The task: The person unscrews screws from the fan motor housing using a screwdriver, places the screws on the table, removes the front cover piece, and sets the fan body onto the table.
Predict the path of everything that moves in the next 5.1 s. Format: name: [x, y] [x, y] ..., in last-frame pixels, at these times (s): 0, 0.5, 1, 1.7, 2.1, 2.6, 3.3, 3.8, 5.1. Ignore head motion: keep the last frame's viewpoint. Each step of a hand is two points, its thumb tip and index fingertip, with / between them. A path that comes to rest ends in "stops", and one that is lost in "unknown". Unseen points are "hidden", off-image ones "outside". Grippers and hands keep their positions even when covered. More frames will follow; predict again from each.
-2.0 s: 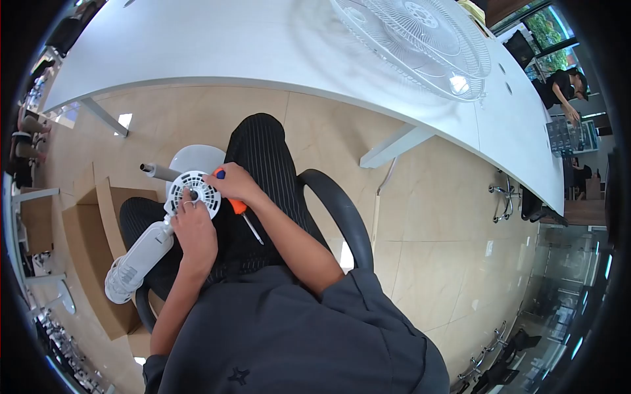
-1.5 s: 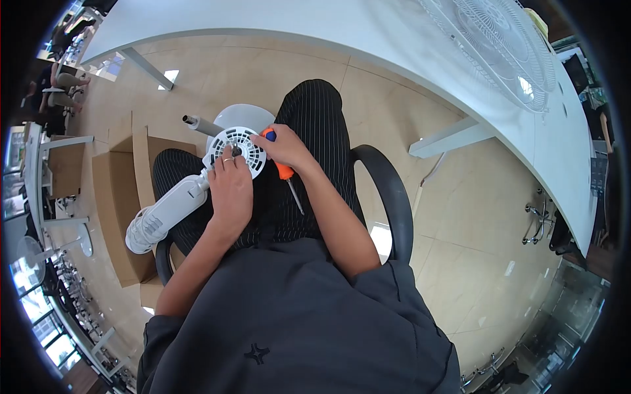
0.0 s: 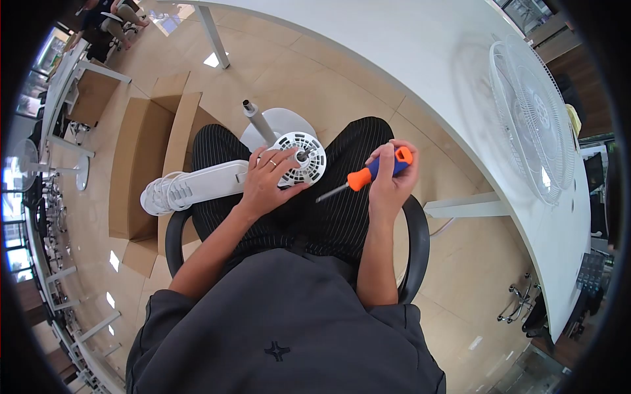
orange and blue screwdriver: [365, 176] [339, 167] [339, 167] [318, 164] [322, 167] [319, 168] [312, 163] [321, 162] [317, 159]
left hand: [303, 184]/[297, 170] [304, 186]/[294, 151] [304, 186]/[294, 151] unknown
right hand: [379, 145]/[386, 142] [342, 153]/[364, 147] [342, 153]/[364, 147] [324, 171]/[333, 145] [315, 162]/[340, 145] [316, 168]/[340, 147] [310, 171]/[329, 147] [328, 159]/[343, 138] [318, 159]/[335, 137]

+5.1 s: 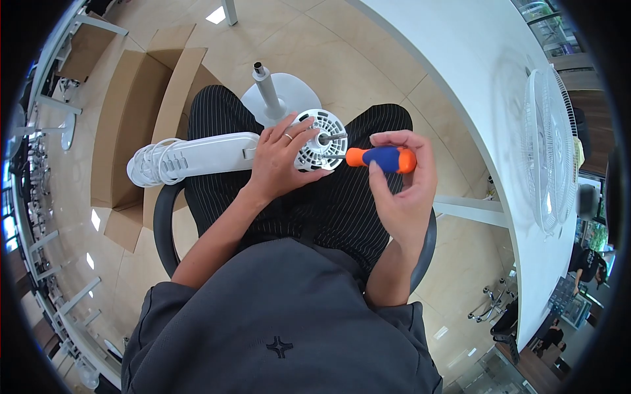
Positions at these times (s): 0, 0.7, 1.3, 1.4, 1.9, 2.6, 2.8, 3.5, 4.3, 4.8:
orange and blue screwdriver: [362, 158] [359, 157] [361, 163] [362, 162] [364, 161] [369, 161] [372, 160] [538, 100] [497, 55] [495, 61]
small metal screw: hidden hidden hidden hidden hidden hidden hidden [479, 31] [465, 18] [466, 24]
right hand: [365, 158]/[387, 136] [368, 153]/[388, 136] [365, 158]/[391, 136] [367, 153]/[394, 133] [369, 153]/[397, 134] [378, 156]/[404, 139] [381, 155]/[409, 141] [562, 113]/[562, 116] [516, 61]/[513, 65] [514, 69]/[511, 73]

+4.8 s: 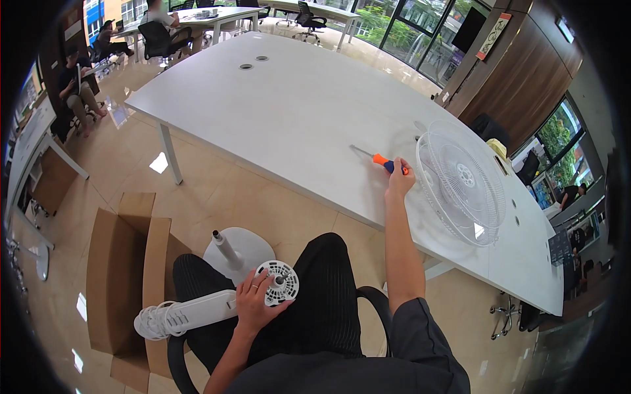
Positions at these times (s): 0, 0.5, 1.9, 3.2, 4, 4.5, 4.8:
orange and blue screwdriver: [383, 161] [386, 159] [373, 165] [372, 166] [386, 204] [303, 291] [288, 292]
right hand: [397, 157]/[398, 160] [402, 155]/[400, 161] [364, 168]/[376, 162] [363, 165]/[374, 159] [391, 210]/[403, 202] [309, 294]/[327, 269] [293, 295]/[308, 270]

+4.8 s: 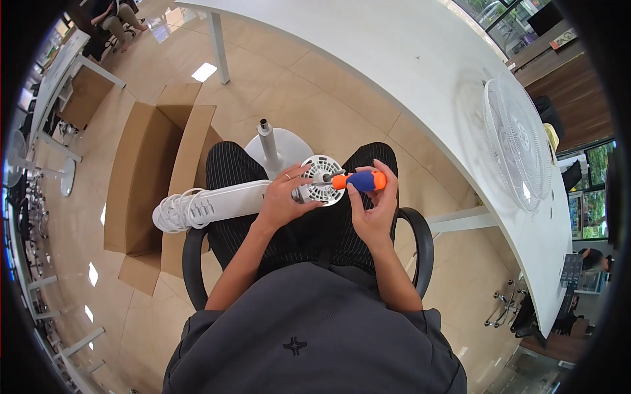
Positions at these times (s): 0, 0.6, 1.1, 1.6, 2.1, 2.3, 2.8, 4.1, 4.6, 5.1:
white fan body with motor housing: [256, 197] [256, 199] [253, 201] [252, 204] [249, 206] [248, 204] [250, 203] [265, 195] [268, 197] [270, 193]
orange and blue screwdriver: [345, 181] [335, 177] [346, 175] [334, 175] hidden hidden hidden [317, 161] [327, 162] [338, 162]
left hand: [317, 204]/[311, 183] [313, 206]/[312, 183] [307, 203]/[303, 184] [312, 205]/[308, 183] [311, 204]/[307, 184] [308, 202]/[306, 181] [310, 202]/[305, 181] [303, 194]/[301, 174] stops
right hand: [349, 187]/[373, 160] [338, 171]/[346, 160] [336, 182]/[339, 158] [325, 176]/[328, 149] [322, 174]/[331, 153] [321, 180]/[331, 158] [316, 171]/[324, 147] [311, 169]/[323, 150] [310, 167]/[329, 144] [322, 169]/[341, 154]

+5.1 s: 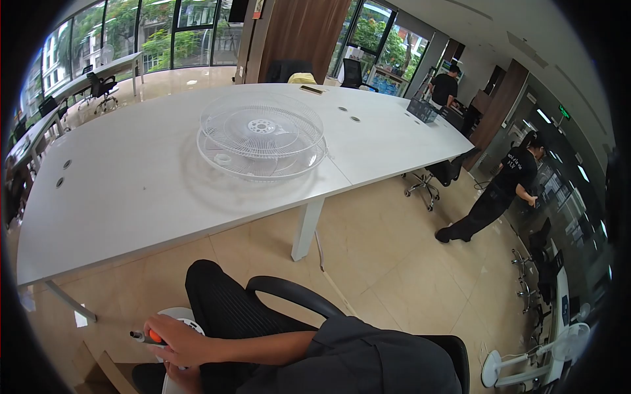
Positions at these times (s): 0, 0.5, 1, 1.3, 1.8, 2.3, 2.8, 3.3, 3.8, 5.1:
white fan body with motor housing: [177, 375] [177, 373] [175, 374] [176, 376] [176, 374] [174, 382] [172, 389] [172, 386] [173, 386] hidden
right hand: [155, 349]/[151, 332] [153, 354]/[149, 337] [150, 351]/[144, 335] [148, 352]/[147, 334] [149, 349]/[145, 331] [146, 342]/[143, 330] [147, 337]/[140, 322] [148, 332]/[143, 319] [146, 324]/[152, 319] [152, 331]/[147, 312]

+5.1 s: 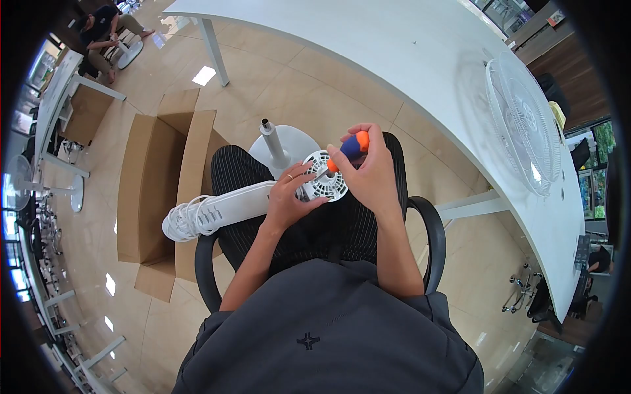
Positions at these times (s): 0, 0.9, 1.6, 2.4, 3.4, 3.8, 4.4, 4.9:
white fan body with motor housing: hidden [262, 198] [262, 198] [265, 198] [309, 183] [300, 185] [258, 208] [263, 214]
orange and blue screwdriver: [339, 160] [341, 164] [362, 161] [366, 204] [364, 180] [363, 178] [418, 198] [367, 184]
small metal screw: hidden hidden [301, 189] hidden [411, 43] stops
right hand: [337, 150]/[353, 130] [347, 162]/[357, 136] [375, 151]/[389, 134] [341, 178]/[340, 172] [349, 171]/[351, 173] [348, 171]/[351, 171] [448, 170]/[450, 176] [380, 163]/[385, 168]

